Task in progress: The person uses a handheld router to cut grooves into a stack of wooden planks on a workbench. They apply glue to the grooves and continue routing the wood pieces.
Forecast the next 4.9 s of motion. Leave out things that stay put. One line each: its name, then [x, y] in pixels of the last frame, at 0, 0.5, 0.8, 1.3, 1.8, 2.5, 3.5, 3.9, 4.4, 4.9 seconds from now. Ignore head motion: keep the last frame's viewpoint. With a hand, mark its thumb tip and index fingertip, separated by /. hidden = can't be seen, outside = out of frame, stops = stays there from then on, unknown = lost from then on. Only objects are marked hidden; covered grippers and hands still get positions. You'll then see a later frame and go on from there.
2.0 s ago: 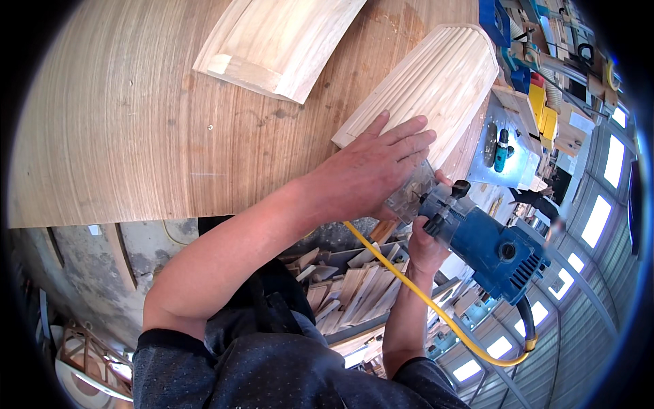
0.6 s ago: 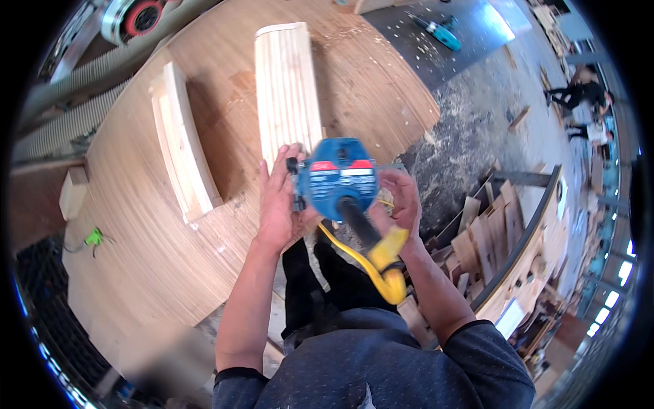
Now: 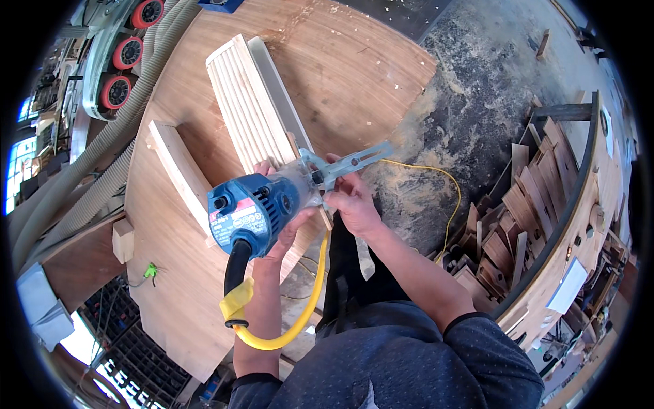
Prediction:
blue handheld router with yellow cord: [272, 199] [269, 203] [264, 201] [260, 201] [257, 208] [269, 221] [272, 226] [282, 250] [286, 218] [314, 188]
left hand: [320, 215]/[268, 165] [319, 215]/[267, 165] [319, 216]/[269, 165] [320, 214]/[269, 165] [319, 217]/[267, 168] [322, 217]/[279, 171] [317, 210]/[281, 173] [282, 200]/[275, 189] [313, 202]/[281, 172] [313, 202]/[284, 163]
right hand: [326, 196]/[328, 158] [323, 197]/[319, 158] [337, 188]/[324, 160] [363, 169]/[345, 151] [356, 165]/[342, 156] [351, 152]/[345, 160] [351, 159]/[362, 176] [352, 170]/[358, 183] [360, 146]/[357, 139] [298, 212]/[290, 172]

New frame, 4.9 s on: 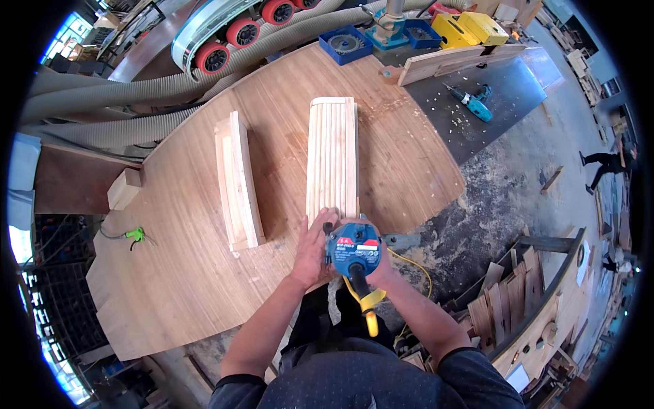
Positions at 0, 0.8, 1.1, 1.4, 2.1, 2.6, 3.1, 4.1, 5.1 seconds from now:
blue handheld router with yellow cord: [353, 245] [405, 266] [417, 297] [419, 313] [469, 355] [444, 356] [421, 341] [419, 288] [430, 303]
curved wooden panel with ribbed face: [333, 161] [333, 161] [333, 161] [333, 161] [333, 161] [333, 161] [333, 161] [334, 180] [333, 178]
left hand: [340, 255]/[335, 216] [364, 292]/[333, 206] [424, 345]/[444, 307] [434, 357]/[456, 342] outside/[514, 407] outside/[497, 403] [451, 391]/[473, 384] [331, 215]/[312, 189] [324, 217]/[297, 190]
right hand: [337, 258]/[345, 226] [372, 280]/[389, 236] [381, 292]/[405, 250] [385, 300]/[411, 262] [391, 314]/[422, 279] [389, 313]/[424, 280] [374, 304]/[409, 275] [365, 275]/[391, 249] [377, 295]/[410, 270]

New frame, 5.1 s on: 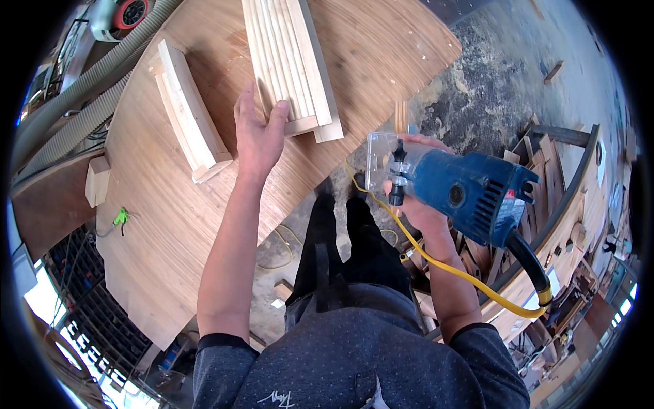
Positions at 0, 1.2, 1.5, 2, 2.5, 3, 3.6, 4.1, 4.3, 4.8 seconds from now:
blue handheld router with yellow cord: [456, 186] [376, 142] [374, 129] [350, 129] [357, 126] [409, 152] [468, 231] [441, 152] [429, 85] [394, 30]
left hand: [285, 102]/[247, 86] [299, 93]/[265, 79] [300, 91]/[269, 77] [305, 90]/[271, 71] [302, 90]/[270, 72] [293, 100]/[257, 66] [469, 260]/[470, 231] [391, 161]/[370, 114] [300, 108]/[252, 84] [323, 75]/[253, 48]
right hand: [379, 185]/[416, 140] [315, 160]/[326, 107] [315, 156]/[336, 103] [309, 157]/[344, 96] [319, 154]/[357, 93] [343, 168]/[370, 112] [411, 218]/[426, 177] [445, 170]/[453, 135] [452, 105]/[454, 73] [424, 29]/[412, 11]

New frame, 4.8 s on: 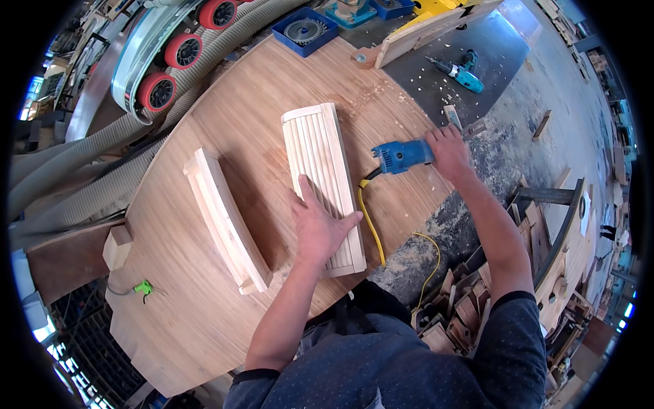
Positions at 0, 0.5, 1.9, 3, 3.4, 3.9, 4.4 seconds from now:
curved wooden panel with ribbed face: [323, 187] [308, 183] [385, 362] [288, 338] [270, 316] [279, 304] [276, 289]
left hand: [356, 217]/[295, 181] [331, 211]/[277, 179] [363, 377]/[337, 354] [308, 354]/[287, 360] [292, 320]/[283, 318] [300, 301]/[289, 300] [289, 288]/[280, 280]
right hand: [436, 153]/[428, 136] [430, 157]/[419, 134] [472, 332]/[437, 307] [347, 290]/[337, 271] [317, 297]/[320, 282] [313, 288]/[315, 279] [367, 309]/[363, 304]

